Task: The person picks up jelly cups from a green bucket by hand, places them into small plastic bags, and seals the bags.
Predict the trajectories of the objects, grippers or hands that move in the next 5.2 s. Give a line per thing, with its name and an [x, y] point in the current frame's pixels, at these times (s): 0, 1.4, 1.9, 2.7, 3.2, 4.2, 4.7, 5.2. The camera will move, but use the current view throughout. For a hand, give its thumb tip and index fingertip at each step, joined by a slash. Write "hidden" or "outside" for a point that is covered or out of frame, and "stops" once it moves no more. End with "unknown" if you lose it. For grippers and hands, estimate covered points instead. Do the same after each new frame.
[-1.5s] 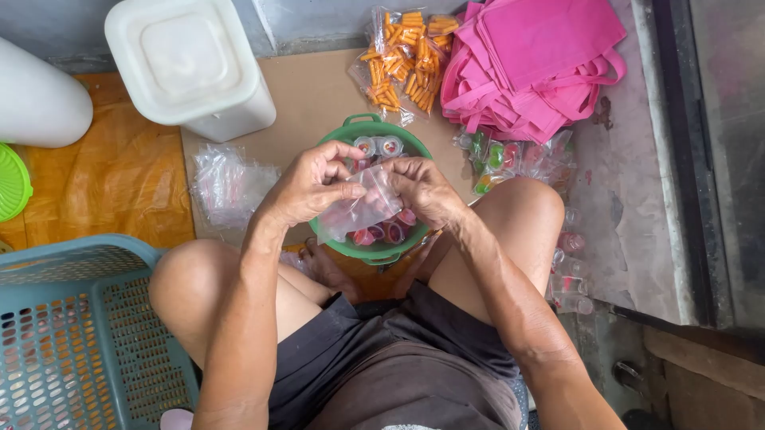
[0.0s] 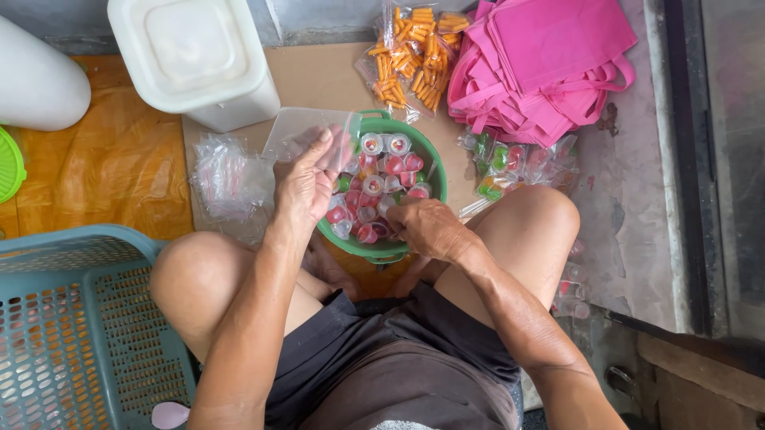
small clear plastic bag: [311, 139] [346, 141] [356, 145] [333, 140] [338, 142] [344, 142] [352, 146] [327, 137]
purple jelly cup: hidden [387, 147] [349, 146] [324, 130] [330, 131] [335, 132] [338, 124] [303, 121]
purple jelly cup: hidden hidden hidden hidden [399, 151] [365, 154] [337, 146] [306, 144]
left hand: [328, 132]/[329, 131] [377, 165]/[357, 135] [377, 160]/[355, 129] [348, 145]/[332, 132] [357, 144]/[341, 135] [340, 144]/[341, 141] [357, 147]/[355, 143] [326, 134]/[327, 128]
right hand: [401, 237]/[403, 232] [382, 168]/[395, 168] [389, 163]/[365, 171] [381, 224]/[374, 218] [396, 165]/[402, 168] [379, 162]/[375, 153] [377, 175]/[361, 184] [386, 180]/[385, 167]

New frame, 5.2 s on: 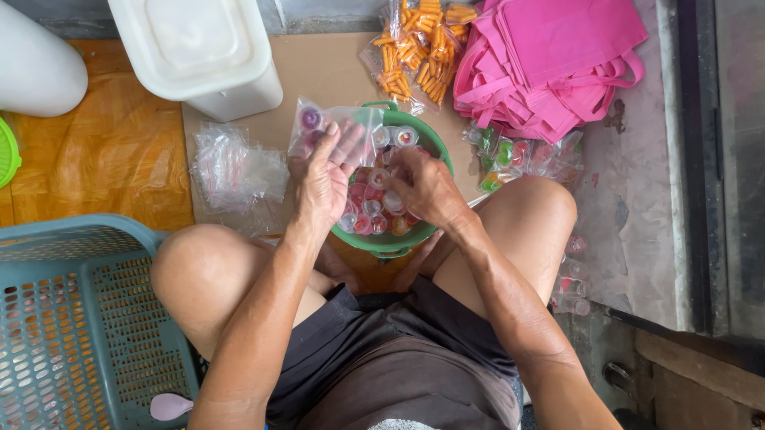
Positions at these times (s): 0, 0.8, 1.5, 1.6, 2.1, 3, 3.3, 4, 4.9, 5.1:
small clear plastic bag: [335, 134] [336, 139] [353, 143] [354, 142] [356, 142] [334, 133] [331, 135] [355, 143] [360, 136] [367, 137]
purple jelly cup: [311, 117] [317, 127] [333, 129] [333, 127] [334, 125] [310, 119] [310, 122] [332, 128] [336, 124] [341, 128]
purple jelly cup: [313, 141] [318, 148] [339, 151] [339, 150] [334, 154] [317, 142] [314, 144] [339, 152] [333, 146] [350, 156]
white jelly cup: [393, 201] [391, 200] [386, 146] [384, 142] [358, 136] hidden hidden hidden [360, 127] [363, 131]
white jelly cup: [347, 222] [347, 222] hidden hidden hidden hidden [357, 210] [381, 143] [370, 149] [375, 150]
left hand: [334, 131]/[334, 125] [358, 147]/[339, 135] [383, 160]/[354, 140] [386, 156]/[370, 142] [369, 149]/[352, 134] [357, 147]/[334, 131] [354, 140]/[330, 123] [380, 157]/[357, 139] [348, 136]/[351, 126] [351, 140]/[354, 136]
right hand: [393, 178]/[392, 166] [392, 202]/[390, 192] [390, 162]/[397, 162] [388, 161]/[395, 161] [393, 162]/[381, 165] [353, 236]/[349, 232] [359, 218]/[357, 212] [391, 159]/[397, 156] [384, 160]/[385, 152] [395, 150]/[391, 149]

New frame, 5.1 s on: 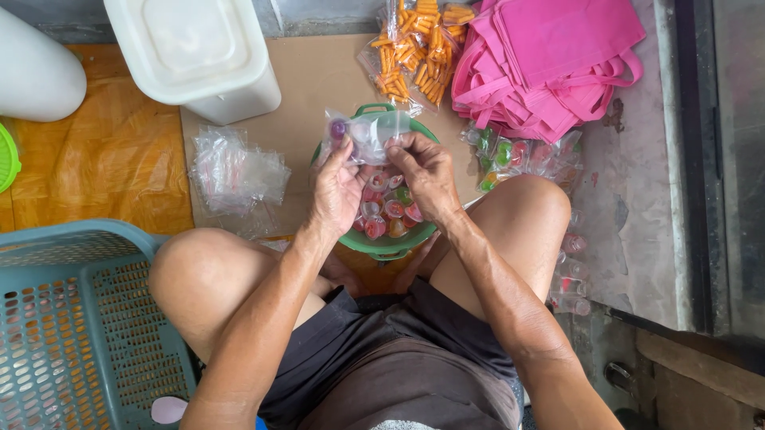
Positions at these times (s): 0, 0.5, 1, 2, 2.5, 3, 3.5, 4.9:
small clear plastic bag: [365, 136] [381, 165] [382, 166] [390, 168] [390, 169] [391, 173] [388, 174] [449, 161]
purple jelly cup: [338, 128] [371, 192] [370, 192] [379, 196] [378, 195] hidden hidden hidden
purple jelly cup: [347, 156] [390, 184] [388, 184] [396, 188] [397, 190] hidden hidden hidden
left hand: [348, 140]/[351, 135] [371, 149]/[378, 147] [375, 147]/[381, 142] [385, 157]/[393, 155] [390, 158]/[391, 154] [383, 159]/[383, 158] [380, 161]/[380, 159] [411, 163]/[403, 157]
right hand: [393, 150]/[389, 149] [406, 145]/[415, 128] [410, 144]/[423, 126] [393, 154]/[412, 132] [403, 152]/[422, 137] [407, 153]/[426, 138] [400, 155]/[419, 142] [471, 192]/[493, 176]

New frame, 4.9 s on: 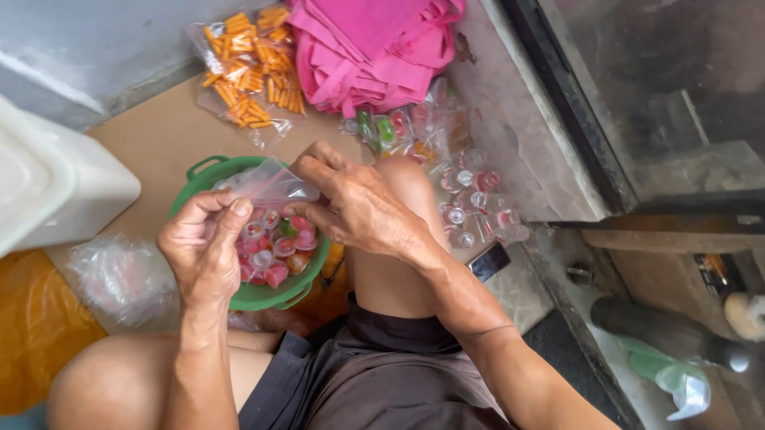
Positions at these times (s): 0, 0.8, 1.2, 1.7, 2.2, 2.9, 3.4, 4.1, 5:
small clear plastic bag: [268, 189] [438, 116] [458, 112] hidden hidden hidden hidden [387, 127] [387, 127]
small clear plastic bag: hidden hidden hidden hidden hidden hidden [78, 259] [139, 207] [179, 180]
left hand: [243, 203]/[234, 200] [156, 209]/[150, 212] [112, 215]/[111, 217] [68, 270]/[49, 270] [45, 262]/[13, 267] [143, 261]/[131, 270] [95, 271]/[92, 272] [118, 235]/[110, 229] [177, 213]/[178, 209]
right hand: [286, 216]/[303, 189] [432, 117]/[427, 121] [442, 128]/[448, 115] [295, 89]/[285, 64] [283, 130]/[280, 127] [271, 166]/[265, 141] [271, 188]/[267, 164] [180, 178]/[177, 168] [212, 200]/[206, 189]

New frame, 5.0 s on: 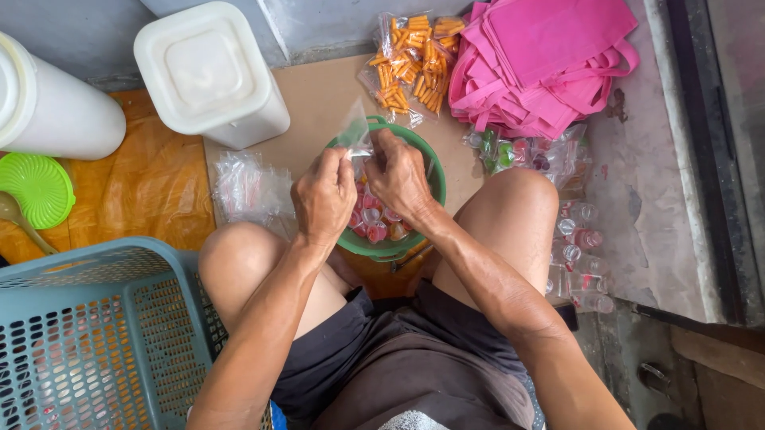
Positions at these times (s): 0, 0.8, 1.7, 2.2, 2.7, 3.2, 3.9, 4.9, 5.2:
small clear plastic bag: [355, 134] [325, 140] [326, 146] [319, 146] [312, 147] [330, 151] [304, 154] [314, 154] [318, 151]
white jelly cup: hidden hidden [363, 164] [351, 158] [347, 167] [359, 151] [323, 151] [332, 150] [335, 149]
left hand: [343, 158]/[346, 156] [340, 129]/[333, 129] [346, 149]/[336, 150] [334, 147]/[332, 151] [321, 146]/[325, 154] [359, 160]/[343, 147] [336, 148]/[338, 147] [344, 156]/[329, 145] [347, 156]/[337, 146]
right hand: [368, 159]/[369, 148] [371, 165]/[369, 155] [374, 154]/[368, 156] [354, 175]/[356, 155] [361, 165]/[361, 155] [375, 155]/[376, 148] [380, 168]/[373, 160] [389, 191]/[379, 188] [383, 153]/[376, 155]

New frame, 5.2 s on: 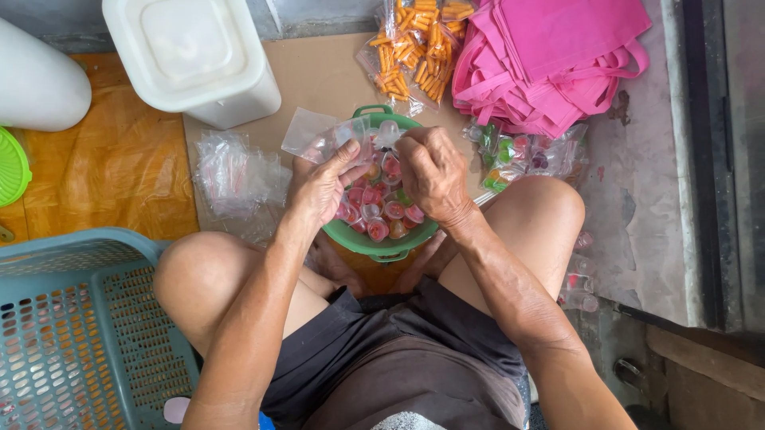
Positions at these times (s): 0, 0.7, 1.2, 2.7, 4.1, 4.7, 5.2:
small clear plastic bag: [325, 137] [330, 130] [324, 126] [336, 134] [310, 135] [326, 139] [312, 133]
white jelly cup: [343, 136] [348, 130] [341, 122] [329, 125] [297, 125] [318, 128] [299, 123]
white jelly cup: [387, 133] [370, 135] [360, 137] [312, 145] [286, 146] [304, 150] [291, 147]
pink jelly cup: hidden hidden hidden hidden [374, 151] [356, 144] [338, 125]
left hand: [357, 145]/[345, 132] [362, 149]/[354, 138] [344, 139]/[340, 127] [337, 131]/[336, 123] [332, 131]/[318, 131] [355, 143]/[337, 134] [341, 136]/[319, 125]
right hand: [401, 145]/[393, 147] [368, 157]/[376, 148] [374, 148]/[377, 139] [370, 156]/[362, 151] [380, 165]/[389, 171] [373, 152]/[365, 157] [363, 195]/[363, 186]

